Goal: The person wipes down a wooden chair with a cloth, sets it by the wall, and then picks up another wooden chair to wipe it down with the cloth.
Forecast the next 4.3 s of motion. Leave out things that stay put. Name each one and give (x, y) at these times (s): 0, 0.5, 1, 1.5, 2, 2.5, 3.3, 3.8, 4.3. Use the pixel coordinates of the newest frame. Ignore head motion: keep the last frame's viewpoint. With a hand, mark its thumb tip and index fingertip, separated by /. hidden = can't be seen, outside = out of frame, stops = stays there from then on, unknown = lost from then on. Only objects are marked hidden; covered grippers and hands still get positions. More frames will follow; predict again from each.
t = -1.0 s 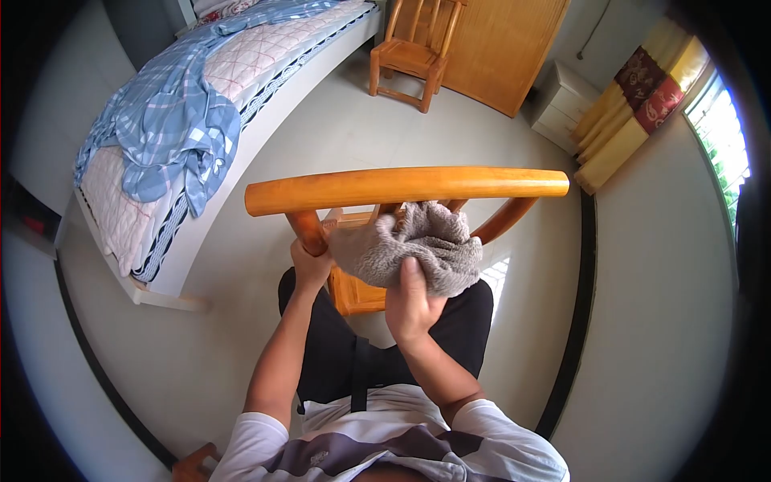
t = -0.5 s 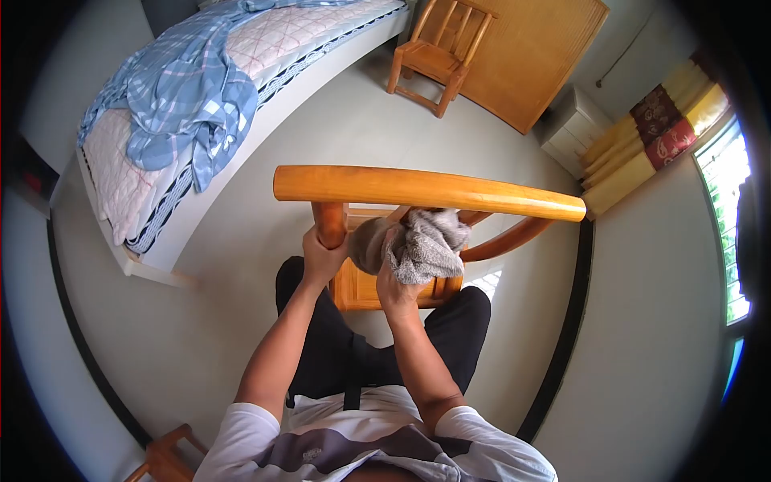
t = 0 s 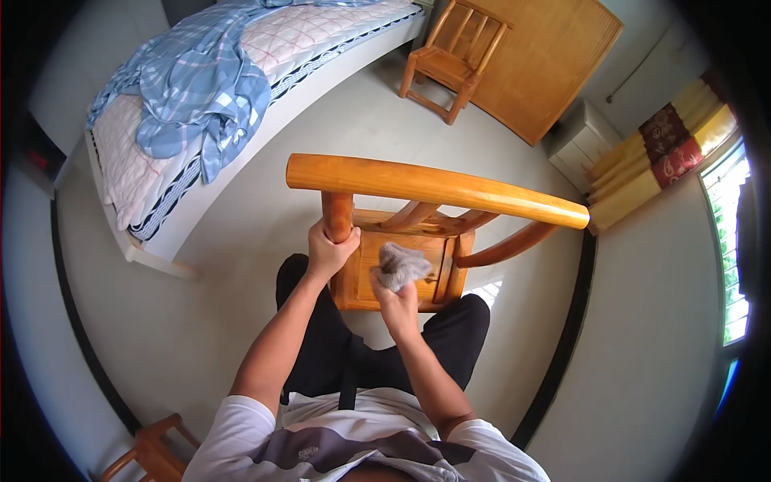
gray cloth: (401, 265) (362, 236) (359, 260) (354, 233) (344, 268) (336, 299) (361, 290) (414, 284) (352, 304)
left hand: (357, 231)/(349, 229) (359, 234)/(353, 215) (347, 245)/(340, 200) (327, 241)/(350, 218) (330, 216)/(352, 216) stops
right hand: (381, 272)/(387, 255) (402, 227)/(386, 209) (369, 247)/(365, 239) (351, 257)/(347, 242) (353, 333)/(348, 327) (352, 301)/(346, 298) (374, 298)/(375, 293) (418, 299)/(423, 293) (366, 298)/(358, 293)

